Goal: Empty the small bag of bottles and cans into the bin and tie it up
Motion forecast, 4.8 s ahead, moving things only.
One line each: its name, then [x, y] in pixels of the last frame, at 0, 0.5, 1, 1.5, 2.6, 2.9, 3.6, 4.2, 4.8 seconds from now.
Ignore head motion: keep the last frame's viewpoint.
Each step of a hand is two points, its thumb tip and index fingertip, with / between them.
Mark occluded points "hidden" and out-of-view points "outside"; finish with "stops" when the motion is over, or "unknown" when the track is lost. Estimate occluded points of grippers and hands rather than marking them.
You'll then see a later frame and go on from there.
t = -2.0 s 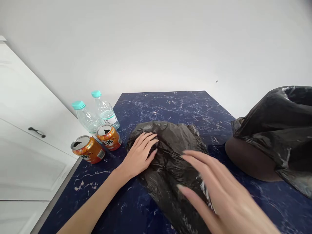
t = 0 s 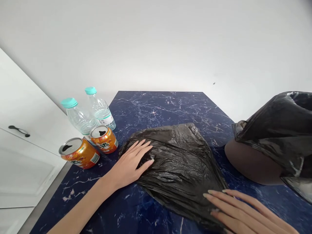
loose black plastic bag: [178, 169] [185, 153] [194, 138] [191, 135] [175, 142] [174, 142] [178, 138] [175, 138] [175, 137]
left hand: [152, 162]/[155, 147] [151, 176]/[156, 155] [141, 148]/[141, 153] [141, 148]/[135, 132] [145, 160]/[154, 145] [145, 160]/[155, 146] [139, 149]/[145, 147] [140, 150]/[141, 143] [142, 149]/[140, 142]

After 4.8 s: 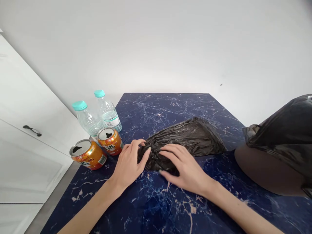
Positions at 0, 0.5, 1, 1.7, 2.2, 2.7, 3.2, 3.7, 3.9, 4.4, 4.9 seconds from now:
loose black plastic bag: [183, 140] [180, 150] [180, 151] [184, 142] [200, 128] [224, 125] [223, 128] [221, 125] stops
left hand: [148, 150]/[146, 144] [147, 156]/[155, 151] [159, 160]/[155, 142] [151, 151]/[151, 144] [152, 152]/[153, 148] [153, 154]/[154, 150] [154, 157]/[155, 153] [154, 155]/[155, 152] [153, 154]/[155, 152] [151, 153]/[152, 152] [151, 154]/[151, 152]
right hand: [162, 171]/[159, 154] [160, 182]/[166, 193] [196, 131]/[200, 119] [161, 154]/[161, 140] [181, 131]/[182, 123] [205, 120]/[209, 119] [190, 124]/[196, 119] [184, 128]/[188, 122] [185, 127]/[190, 120] [173, 136]/[176, 127] [174, 151]/[176, 137]

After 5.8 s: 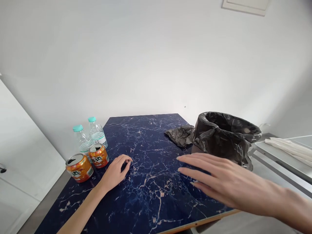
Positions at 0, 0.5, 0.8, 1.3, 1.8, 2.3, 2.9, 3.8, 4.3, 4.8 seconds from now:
mauve waste bin: [219, 143] [219, 143] [217, 144] [185, 161] [153, 144] [156, 144] stops
black bin liner: [225, 135] [225, 135] [223, 141] [186, 157] [153, 140] [157, 141] stops
clear bottle with teal cap: [98, 135] [98, 135] [98, 135] [98, 135] [98, 135] [98, 135] [99, 137] [151, 106] [148, 126] hidden
left hand: [130, 163]/[132, 162] [130, 163]/[131, 163] [130, 164]/[132, 163] [130, 164]/[132, 164] [129, 164]/[131, 164] [124, 161]/[126, 158] [103, 122]/[94, 119] [164, 89]/[156, 75] [152, 123]/[152, 116] [124, 103]/[122, 104]
right hand: [196, 184]/[177, 172] [221, 135]/[219, 116] [226, 139]/[222, 133] [195, 165]/[188, 160] [158, 144]/[158, 120] [173, 158]/[181, 135] [185, 143]/[181, 146] [183, 144]/[179, 149] stops

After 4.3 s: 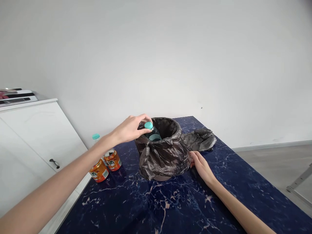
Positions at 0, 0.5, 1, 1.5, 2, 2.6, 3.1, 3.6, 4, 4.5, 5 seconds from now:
clear bottle with teal cap: [99, 143] [99, 143] [101, 149] [104, 121] [143, 117] [157, 135] [155, 138] stops
orange soda can: [113, 160] [113, 160] [113, 160] [113, 160] [113, 160] [113, 160] [113, 160] [115, 157] [130, 114] [153, 133] [153, 133]
left hand: [151, 131]/[152, 124] [127, 114]/[127, 114] [110, 140]/[103, 135] [101, 110]/[98, 102] [141, 102]/[137, 86] [169, 132]/[166, 134] [125, 130]/[123, 127] [116, 159]/[115, 149] [129, 120]/[119, 105] [145, 129]/[141, 117] [111, 143]/[106, 137]

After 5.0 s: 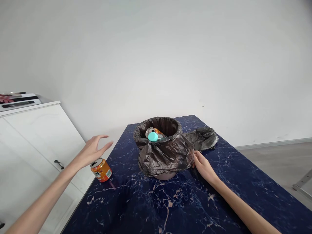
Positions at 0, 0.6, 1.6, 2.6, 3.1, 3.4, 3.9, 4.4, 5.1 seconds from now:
black bin liner: [163, 146] [163, 146] [163, 146] [167, 142] [165, 132] [162, 122] [160, 124] [166, 137] [161, 128]
orange soda can: [101, 170] [102, 138] [161, 128] [161, 128] [161, 128] [161, 128] [161, 128] hidden hidden
left hand: [113, 143]/[108, 138] [108, 142]/[95, 130] [141, 114]/[139, 111] [136, 138]/[134, 140] [131, 129]/[128, 126] [119, 114]/[113, 109] [100, 122]/[91, 116] [118, 145]/[118, 140] [132, 112]/[143, 108]
right hand: [190, 152]/[190, 157] [190, 153]/[189, 157] [190, 153]/[190, 159] [184, 114]/[186, 111] [185, 98]/[189, 90] [195, 93]/[201, 82] [227, 109]/[234, 104] [218, 144]/[216, 146] [186, 108]/[175, 108]

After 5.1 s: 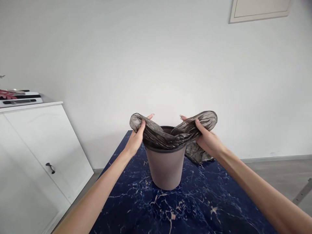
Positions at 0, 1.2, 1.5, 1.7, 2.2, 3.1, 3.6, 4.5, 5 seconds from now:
black bin liner: [169, 136] [163, 147] [161, 134] [163, 135] [166, 137] [163, 143] [164, 143] [159, 142] [159, 144]
left hand: [146, 119]/[154, 116] [170, 127]/[174, 129] [172, 138]/[151, 110] [167, 141]/[153, 120] [160, 137]/[159, 137] [162, 133]/[166, 137] [164, 134]/[164, 137] [154, 125]/[153, 131] [145, 123]/[145, 128]

